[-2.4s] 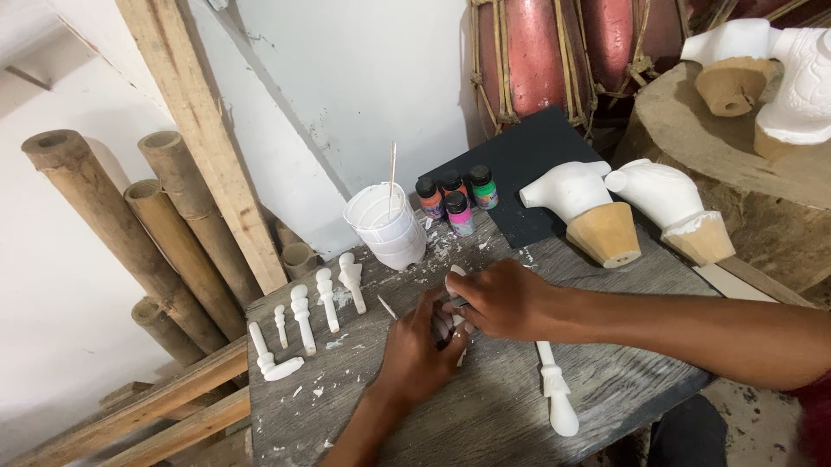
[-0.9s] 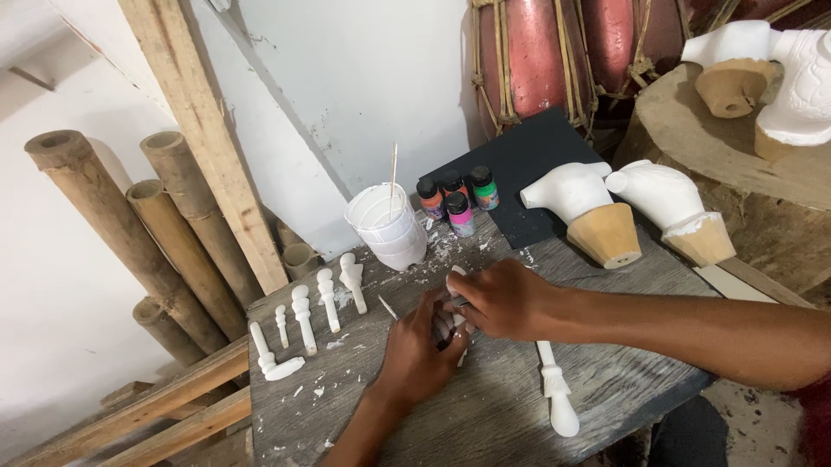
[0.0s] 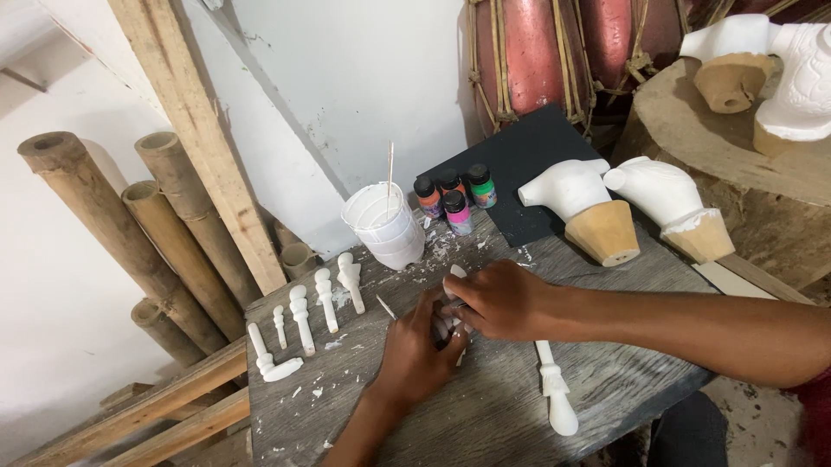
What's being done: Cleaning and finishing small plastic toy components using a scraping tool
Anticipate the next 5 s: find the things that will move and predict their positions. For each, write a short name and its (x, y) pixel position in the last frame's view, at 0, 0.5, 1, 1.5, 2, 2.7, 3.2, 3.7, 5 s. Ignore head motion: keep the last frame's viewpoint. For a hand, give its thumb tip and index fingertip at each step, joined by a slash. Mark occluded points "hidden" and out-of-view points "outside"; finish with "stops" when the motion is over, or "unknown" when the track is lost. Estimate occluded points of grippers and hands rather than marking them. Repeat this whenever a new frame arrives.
right hand: (456, 311)/(457, 289) (453, 313)/(456, 290) (451, 313)/(459, 291) (453, 313)/(456, 288) (454, 313)/(453, 285) (463, 311)/(453, 291) (464, 306)/(455, 284) (466, 302)/(455, 276) (466, 297)/(450, 272)

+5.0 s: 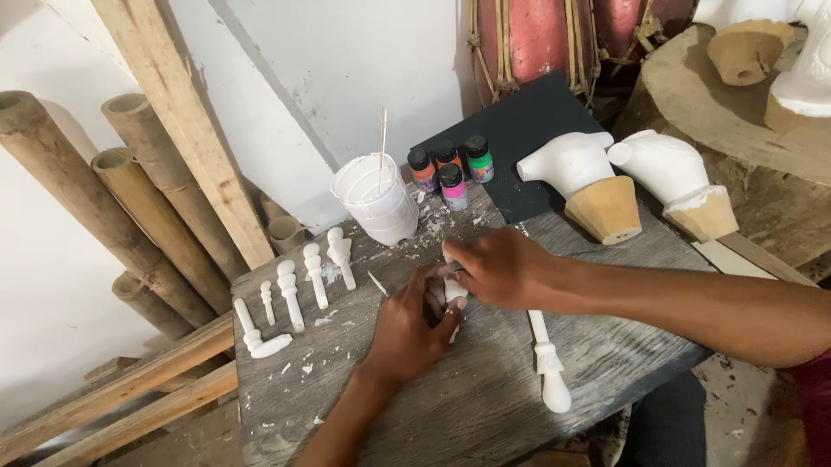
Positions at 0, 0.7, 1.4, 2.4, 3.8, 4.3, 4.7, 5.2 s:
right hand: (461, 275)/(445, 249) (459, 284)/(448, 264) (462, 277)/(452, 259) (460, 287)/(447, 267) (456, 280)/(455, 264) (456, 277)/(457, 263) (459, 283)/(454, 265) (463, 289)/(450, 264)

